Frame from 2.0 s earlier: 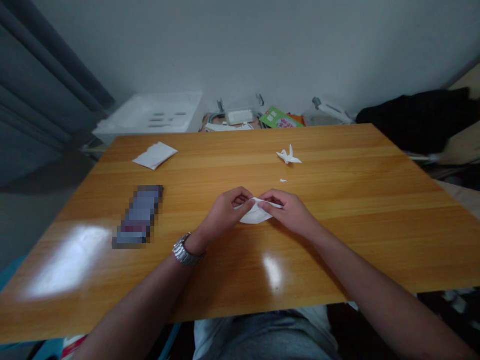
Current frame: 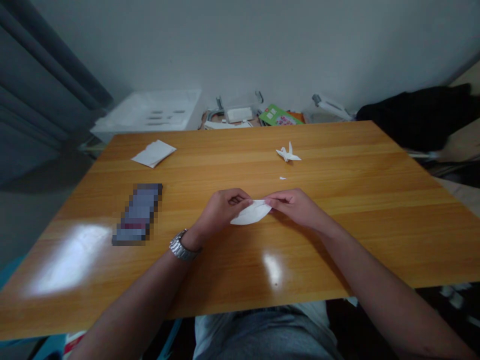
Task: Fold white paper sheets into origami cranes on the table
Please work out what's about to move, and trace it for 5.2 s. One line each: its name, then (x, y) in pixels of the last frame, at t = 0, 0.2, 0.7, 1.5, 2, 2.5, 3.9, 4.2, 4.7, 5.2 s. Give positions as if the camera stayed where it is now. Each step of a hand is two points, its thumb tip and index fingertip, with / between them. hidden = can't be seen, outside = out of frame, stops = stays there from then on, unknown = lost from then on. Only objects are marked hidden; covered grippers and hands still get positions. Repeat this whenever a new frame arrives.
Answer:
partly folded white origami paper: (253, 212) (252, 213) (258, 204) (261, 211) (259, 207) (259, 206) (260, 217) (262, 217) (262, 212) (261, 212)
left hand: (252, 201)/(251, 205) (253, 203)/(251, 206) (258, 208)/(256, 192) (253, 203)/(255, 198) (248, 196)/(248, 193) (246, 193)/(248, 191) (253, 205)/(252, 206) (255, 204)/(256, 198) (248, 195)/(251, 181) (255, 203)/(254, 204)

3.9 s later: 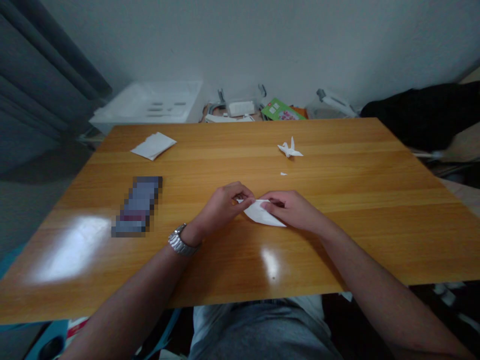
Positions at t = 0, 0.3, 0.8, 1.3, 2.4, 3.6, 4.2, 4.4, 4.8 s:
partly folded white origami paper: (259, 212) (261, 212) (262, 207) (261, 207) (257, 204) (254, 185) (257, 196) (258, 199) (258, 201)
left hand: (252, 200)/(252, 201) (255, 199)/(256, 193) (248, 189)/(251, 176) (255, 197)/(254, 199) (246, 198)/(249, 197) (253, 193)/(243, 195) (253, 194)/(250, 188) (253, 196)/(252, 193) (254, 199)/(255, 194)
right hand: (262, 205)/(255, 206) (262, 202)/(257, 206) (265, 198)/(261, 204) (263, 199)/(261, 203) (270, 203)/(268, 208) (260, 195)/(258, 185) (265, 194)/(258, 191) (262, 194)/(260, 193) (262, 199)/(257, 196)

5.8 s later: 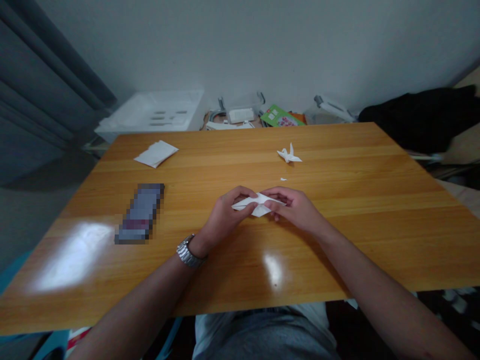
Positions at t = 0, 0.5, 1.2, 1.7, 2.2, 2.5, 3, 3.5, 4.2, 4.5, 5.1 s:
partly folded white origami paper: (259, 204) (258, 203) (258, 210) (257, 212) (253, 209) (253, 213) (256, 215) (254, 210) (260, 207) (263, 203) (265, 199)
left hand: (257, 204)/(255, 197) (255, 203)/(253, 192) (257, 203)/(253, 204) (260, 208)/(255, 209) (254, 206)/(250, 206) (258, 210)/(255, 210) (259, 209)/(256, 213) (251, 201)/(252, 205) (253, 203)/(252, 206) (252, 200)/(251, 204) (259, 215)/(265, 201)
right hand: (264, 204)/(260, 197) (265, 201)/(262, 196) (265, 201)/(267, 196) (264, 203)/(264, 203) (266, 202)/(262, 206) (262, 208)/(260, 210) (261, 208)/(260, 212) (268, 208)/(258, 209) (270, 201)/(267, 207) (271, 198)/(269, 203) (271, 191)/(268, 191)

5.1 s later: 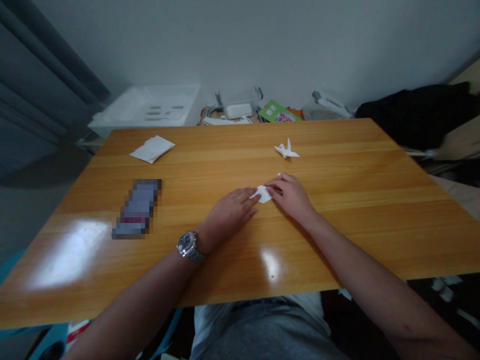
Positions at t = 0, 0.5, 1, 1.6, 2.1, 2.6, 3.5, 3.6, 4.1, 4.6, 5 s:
partly folded white origami paper: (262, 194) (261, 197) (264, 194) (262, 194) (259, 193) (250, 194) stops
left hand: (256, 210)/(262, 197) (256, 216)/(261, 196) (254, 217)/(260, 197) (250, 216)/(255, 197) (253, 209)/(256, 196) (246, 205)/(252, 197) (251, 203)/(253, 199) (251, 202)/(252, 199) (249, 200)/(248, 200) (247, 196)/(246, 198) (246, 196)/(246, 194)
right hand: (268, 186)/(265, 187) (258, 207)/(257, 184) (274, 207)/(273, 184) (272, 207)/(271, 184) (264, 203)/(264, 183) (257, 202)/(251, 200) (256, 201)/(252, 201) (255, 201)/(252, 201) (255, 198)/(254, 201) stops

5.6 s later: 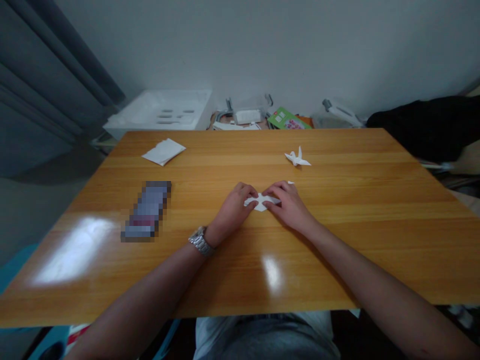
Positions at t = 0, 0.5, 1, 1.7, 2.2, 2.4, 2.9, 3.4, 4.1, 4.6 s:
left hand: (255, 201)/(258, 198) (251, 202)/(259, 200) (251, 206)/(261, 203) (247, 212)/(258, 201) (248, 215)/(258, 203) (250, 217)/(260, 205) (249, 213)/(258, 207) (258, 216)/(260, 206) (259, 212)/(260, 209) (258, 206)/(257, 207)
right hand: (265, 202)/(263, 196) (268, 202)/(265, 195) (269, 203)/(263, 199) (270, 213)/(263, 207) (269, 214)/(263, 208) (271, 213)/(264, 210) (272, 210)/(264, 204) (270, 210)/(265, 207) (266, 210)/(262, 210) (266, 206)/(263, 207)

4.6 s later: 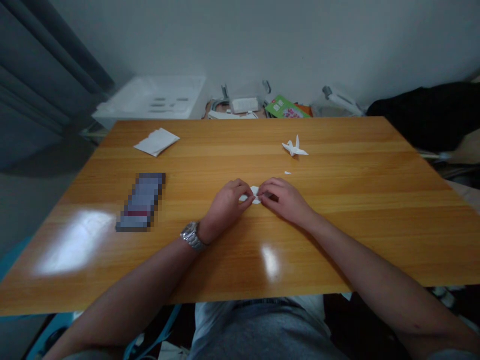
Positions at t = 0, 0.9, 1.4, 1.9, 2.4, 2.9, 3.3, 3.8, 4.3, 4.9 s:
left hand: (253, 197)/(252, 198) (255, 199)/(256, 197) (250, 209)/(256, 193) (244, 211)/(252, 197) (253, 205)/(257, 194) (254, 207)/(255, 200) (253, 204)/(255, 198) (254, 201)/(252, 198) (254, 193)/(255, 183) (255, 206)/(260, 197)
right hand: (261, 197)/(259, 198) (264, 206)/(255, 199) (267, 206)/(258, 196) (273, 204)/(260, 198) (270, 204)/(260, 198) (268, 202)/(260, 201) (269, 200)/(261, 201) (265, 197)/(263, 197) (268, 188)/(269, 191) (267, 190)/(267, 190)

